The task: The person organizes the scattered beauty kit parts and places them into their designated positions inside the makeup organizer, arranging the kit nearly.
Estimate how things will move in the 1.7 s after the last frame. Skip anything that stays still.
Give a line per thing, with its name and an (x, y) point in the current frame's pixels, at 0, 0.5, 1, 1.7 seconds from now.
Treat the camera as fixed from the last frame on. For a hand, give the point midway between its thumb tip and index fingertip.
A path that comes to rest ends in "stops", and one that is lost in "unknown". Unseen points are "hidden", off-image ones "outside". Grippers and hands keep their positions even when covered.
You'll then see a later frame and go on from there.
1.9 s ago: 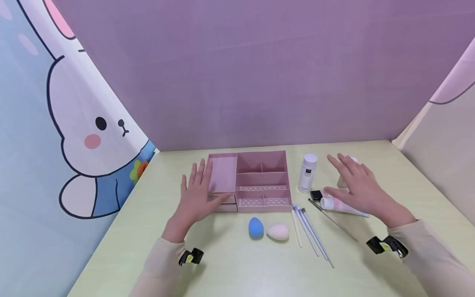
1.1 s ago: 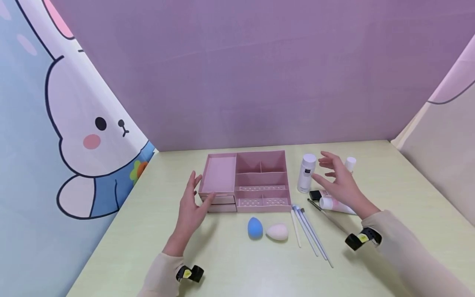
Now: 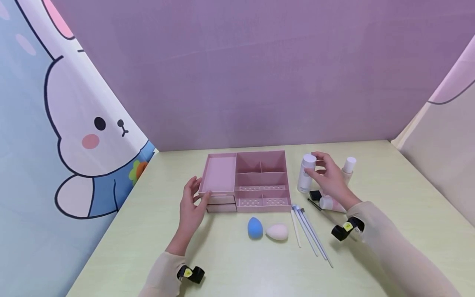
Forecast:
white bottle with black label: (306, 173) (306, 173) (308, 166) (303, 157)
right hand: (309, 162) (309, 161) (310, 154) (304, 144)

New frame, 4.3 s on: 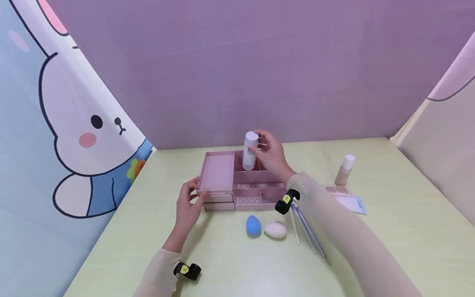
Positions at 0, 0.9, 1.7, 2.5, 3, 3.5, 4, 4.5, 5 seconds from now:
white bottle with black label: (250, 151) (242, 157) stops
right hand: (250, 140) (241, 150) (239, 154) (237, 155) (240, 152) (250, 154) (264, 161) (279, 161) (292, 162)

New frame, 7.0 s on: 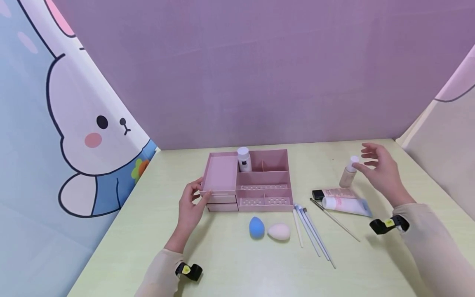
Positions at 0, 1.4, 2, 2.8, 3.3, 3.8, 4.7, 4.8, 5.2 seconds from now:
small beige bottle with white cap: (350, 172) (349, 172) (349, 171) (339, 164) (328, 163) (318, 164) (303, 161) (302, 160) (296, 158)
right hand: (359, 154) (352, 162) (352, 161) (341, 153) (330, 153) (319, 154) (304, 151) (303, 150) (296, 148)

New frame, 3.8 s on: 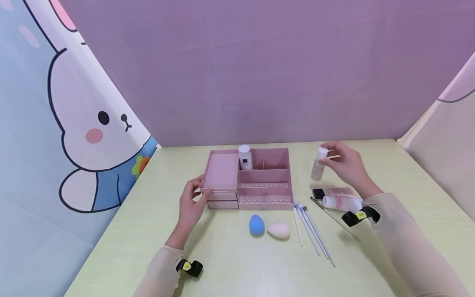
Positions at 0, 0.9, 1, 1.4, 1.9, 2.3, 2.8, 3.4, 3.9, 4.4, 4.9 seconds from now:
small beige bottle with white cap: (319, 163) (305, 161) (303, 160) (298, 157) (286, 156) (277, 155) (266, 154) (259, 159) (259, 163) stops
right hand: (320, 154) (305, 150) (304, 149) (297, 147) (285, 147) (275, 146) (263, 145) (256, 151) (256, 159) (257, 162) (263, 155)

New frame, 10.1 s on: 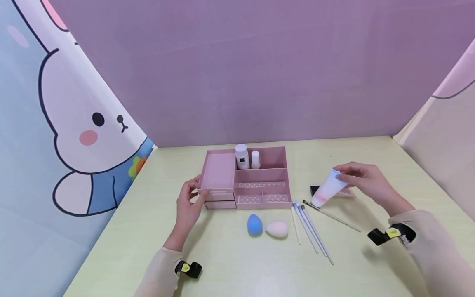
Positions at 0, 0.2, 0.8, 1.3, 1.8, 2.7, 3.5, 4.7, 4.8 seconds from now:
pastel pink and blue squeeze tube: (329, 188) (325, 188) (320, 187) (316, 182) (310, 170) (289, 154) (273, 150) (268, 161) (268, 161)
right hand: (335, 174) (329, 173) (319, 174) (316, 169) (310, 157) (291, 141) (273, 140) (266, 156) (266, 155)

